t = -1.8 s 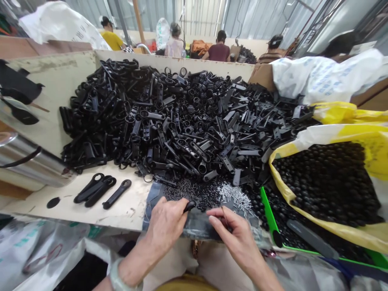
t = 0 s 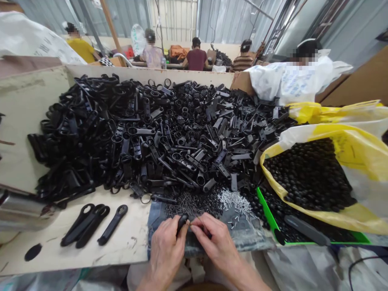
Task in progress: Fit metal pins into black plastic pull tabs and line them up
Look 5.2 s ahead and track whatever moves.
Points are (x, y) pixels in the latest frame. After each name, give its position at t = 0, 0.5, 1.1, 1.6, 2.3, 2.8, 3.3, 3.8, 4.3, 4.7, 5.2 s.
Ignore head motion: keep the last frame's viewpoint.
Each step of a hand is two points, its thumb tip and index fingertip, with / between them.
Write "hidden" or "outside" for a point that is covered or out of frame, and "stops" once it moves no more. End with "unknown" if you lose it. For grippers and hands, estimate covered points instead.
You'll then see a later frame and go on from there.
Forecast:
black plastic pull tab: (181, 223) (179, 223) (180, 267) outside (163, 289) (160, 273) (169, 256) (172, 249) (175, 250) (181, 243) (188, 239)
left hand: (184, 221)/(185, 230) (185, 218)/(184, 230) (196, 260)/(192, 274) (195, 289)/(191, 287) (187, 280)/(187, 279) (185, 264)/(184, 263) (187, 250)/(188, 252) (191, 244)/(194, 247) (194, 245)/(194, 254) (200, 236)/(197, 245) (208, 234)/(204, 246)
right hand: (194, 225)/(192, 233) (196, 225)/(194, 230) (206, 267)/(204, 274) (202, 272)/(199, 276) (207, 236)/(202, 238) (215, 239)/(208, 241) (207, 236)/(203, 240) (199, 243)/(198, 249) (198, 247)/(196, 254) (205, 239)/(200, 242) (211, 241)/(205, 239)

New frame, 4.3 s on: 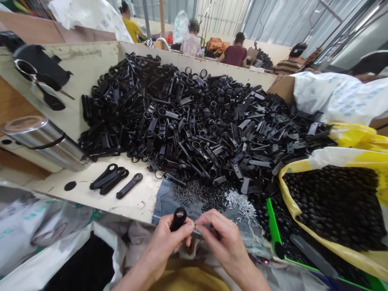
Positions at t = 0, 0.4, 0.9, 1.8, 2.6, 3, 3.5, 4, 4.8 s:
black plastic pull tab: (178, 220) (186, 215) (194, 215) (206, 227) (201, 221) (197, 219) (195, 214) (197, 213) (201, 215)
left hand: (197, 221)/(194, 229) (205, 215)/(199, 222) (212, 217)/(204, 226) (208, 243)/(208, 226) (203, 230)/(206, 226) (198, 222)/(200, 223) (195, 217)/(197, 215) (198, 217)/(198, 215) (204, 216)/(195, 209)
right hand: (199, 224)/(196, 229) (207, 220)/(202, 221) (212, 223)/(207, 220) (214, 224)/(212, 222) (206, 224)/(204, 225) (210, 234)/(199, 220) (214, 228)/(201, 220) (215, 225)/(201, 217) (220, 229)/(215, 225)

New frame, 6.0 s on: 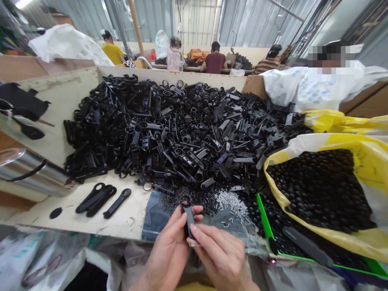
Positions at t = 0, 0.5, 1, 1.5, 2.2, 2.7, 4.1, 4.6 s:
black plastic pull tab: (189, 218) (189, 213) (198, 231) (190, 237) (116, 203) (116, 200) stops
left hand: (189, 211)/(193, 205) (193, 212)/(194, 206) (197, 240)/(190, 208) (184, 247)/(190, 225) (117, 205)/(120, 207) (162, 208)/(156, 202) (179, 217)/(189, 215) (184, 222)/(193, 220)
right hand: (198, 238)/(190, 229) (196, 239)/(189, 231) (195, 232)/(202, 236) (189, 239)/(196, 247) (205, 191)/(207, 181) (215, 187)/(212, 185) (218, 199)/(219, 205) (217, 217)/(213, 215)

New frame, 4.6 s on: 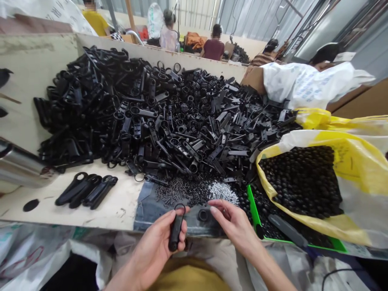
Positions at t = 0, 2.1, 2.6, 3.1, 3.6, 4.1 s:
black plastic pull tab: (176, 228) (181, 227) (173, 231) (172, 234) (167, 217) (163, 218)
round black plastic cap: (204, 215) (186, 225) (179, 222) (178, 226) (172, 212) (168, 212)
left hand: (177, 213)/(186, 210) (186, 230)/(193, 225) (184, 240)/(185, 226) (182, 238)/(179, 224) (167, 218)/(167, 224) (171, 214)/(167, 224)
right hand: (210, 207)/(206, 205) (196, 246)/(192, 214) (182, 218)/(180, 218) (181, 227)/(176, 219) (197, 219)/(192, 221) (178, 212)/(178, 220)

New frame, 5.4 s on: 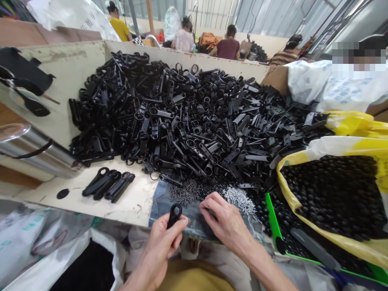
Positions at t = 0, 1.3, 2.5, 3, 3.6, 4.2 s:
black plastic pull tab: (174, 217) (182, 220) (191, 222) (194, 222) (189, 216) (188, 214)
round black plastic cap: (176, 210) (186, 213) (193, 211) (197, 212) (193, 210) (191, 208)
left hand: (191, 214)/(185, 223) (199, 220)/(193, 229) (202, 235)/(198, 217) (193, 236)/(188, 214) (194, 217)/(195, 223) (191, 215)/(193, 212)
right hand: (205, 207)/(201, 212) (203, 224)/(197, 204) (201, 225)/(198, 223) (201, 223)/(201, 226) (203, 233)/(192, 218) (209, 227)/(194, 217)

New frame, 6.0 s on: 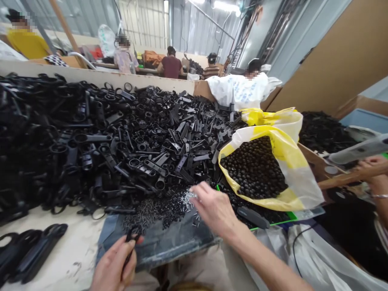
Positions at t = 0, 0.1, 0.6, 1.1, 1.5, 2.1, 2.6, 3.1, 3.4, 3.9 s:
black plastic pull tab: (130, 244) (131, 247) (137, 240) (136, 238) (138, 238) (142, 239) (146, 227) (148, 232) (148, 227) (155, 238)
flat black plastic cover plate: hidden (188, 178) (193, 184) (192, 190) (180, 208) (144, 241) (148, 231) (150, 236) (150, 230) (154, 245)
round black plastic cap: (135, 233) (135, 230) (137, 223) (133, 223) (135, 223) (137, 224) (144, 217) (145, 220) (146, 217) (158, 223)
thin metal rod: hidden hidden (194, 178) (207, 186) (200, 208) (176, 238) (181, 241) (185, 241) (185, 243) (171, 223)
left hand: (135, 234)/(140, 239) (139, 231)/(144, 235) (145, 232)/(148, 221) (139, 238)/(143, 220) (140, 241)/(144, 220) (142, 236)/(149, 223) (147, 232)/(152, 222) (150, 235)/(146, 224) (155, 250)/(148, 234) (151, 243)/(156, 226)
right hand: (193, 199)/(192, 197) (192, 186)/(192, 180) (192, 184)/(191, 184) (195, 191)/(200, 195) (180, 208)/(184, 213) (148, 249)/(151, 244) (153, 245)/(155, 243) (159, 245)/(157, 242) (157, 243)/(156, 242) (150, 234)/(153, 232)

